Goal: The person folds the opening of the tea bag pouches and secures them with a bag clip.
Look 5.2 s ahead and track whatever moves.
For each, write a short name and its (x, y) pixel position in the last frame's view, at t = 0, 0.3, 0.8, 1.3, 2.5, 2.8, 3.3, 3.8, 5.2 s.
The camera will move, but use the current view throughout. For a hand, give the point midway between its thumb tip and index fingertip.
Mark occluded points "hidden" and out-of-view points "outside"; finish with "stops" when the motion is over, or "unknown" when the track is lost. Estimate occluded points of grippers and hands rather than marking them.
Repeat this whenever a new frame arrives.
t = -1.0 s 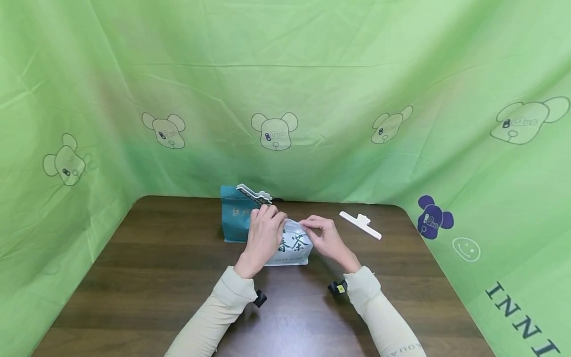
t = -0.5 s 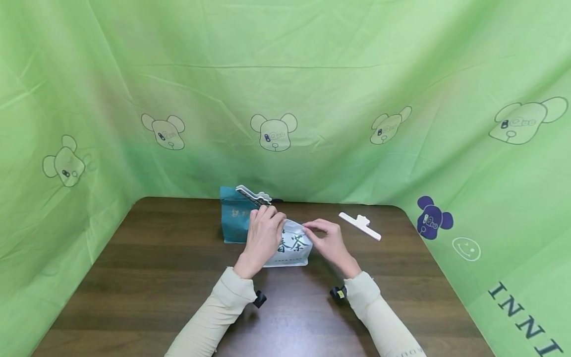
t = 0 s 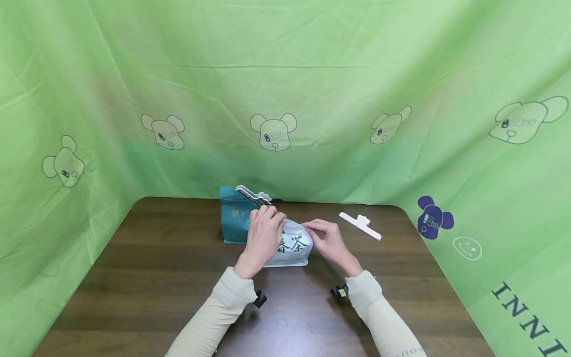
right hand: (320, 228) (321, 228) (317, 227) (302, 222) (305, 221) (305, 221) (306, 222) (308, 223) (318, 227)

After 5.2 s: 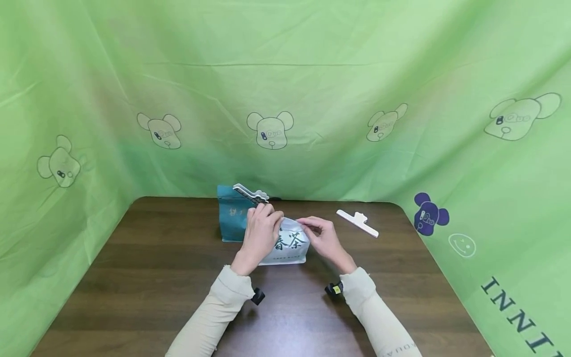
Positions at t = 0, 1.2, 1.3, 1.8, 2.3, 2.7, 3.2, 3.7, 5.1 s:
lilac bag clip: (358, 222) (358, 222) (358, 222) (358, 222) (358, 222) (355, 220) (353, 220) (353, 223) (327, 226)
right hand: (315, 225) (319, 226) (319, 225) (337, 218) (361, 209) (366, 218) (369, 219) (367, 217) (342, 220)

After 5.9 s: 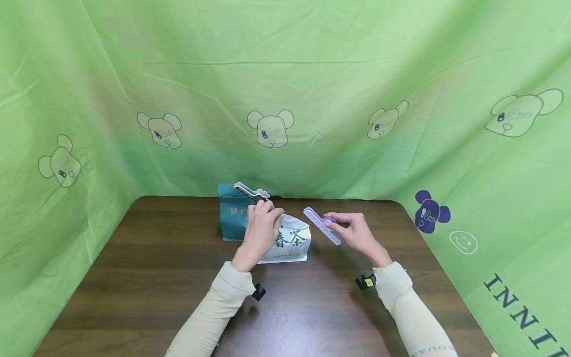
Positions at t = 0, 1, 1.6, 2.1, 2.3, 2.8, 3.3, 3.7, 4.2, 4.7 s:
lilac bag clip: (323, 225) (311, 228) (304, 223) (302, 222) (302, 222) (300, 221) (297, 220) (293, 216) stops
right hand: (340, 221) (327, 224) (319, 221) (317, 219) (317, 219) (317, 219) (312, 217) (309, 213) stops

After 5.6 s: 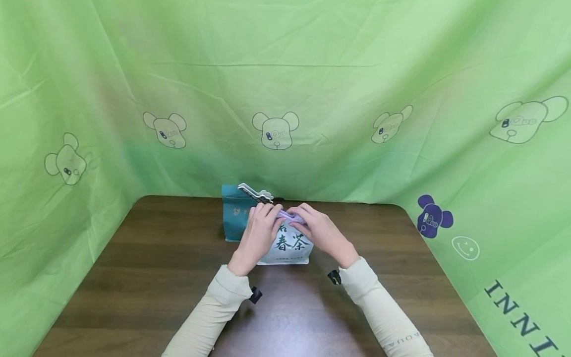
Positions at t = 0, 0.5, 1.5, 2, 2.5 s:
white tea pouch with green characters: (285, 239) (286, 239) (305, 237) (310, 224) (306, 221)
lilac bag clip: (290, 217) (289, 218) (308, 212) (313, 199) (312, 199)
left hand: (299, 213) (299, 216) (319, 212) (326, 199) (323, 197)
right hand: (304, 219) (304, 220) (324, 215) (332, 202) (328, 201)

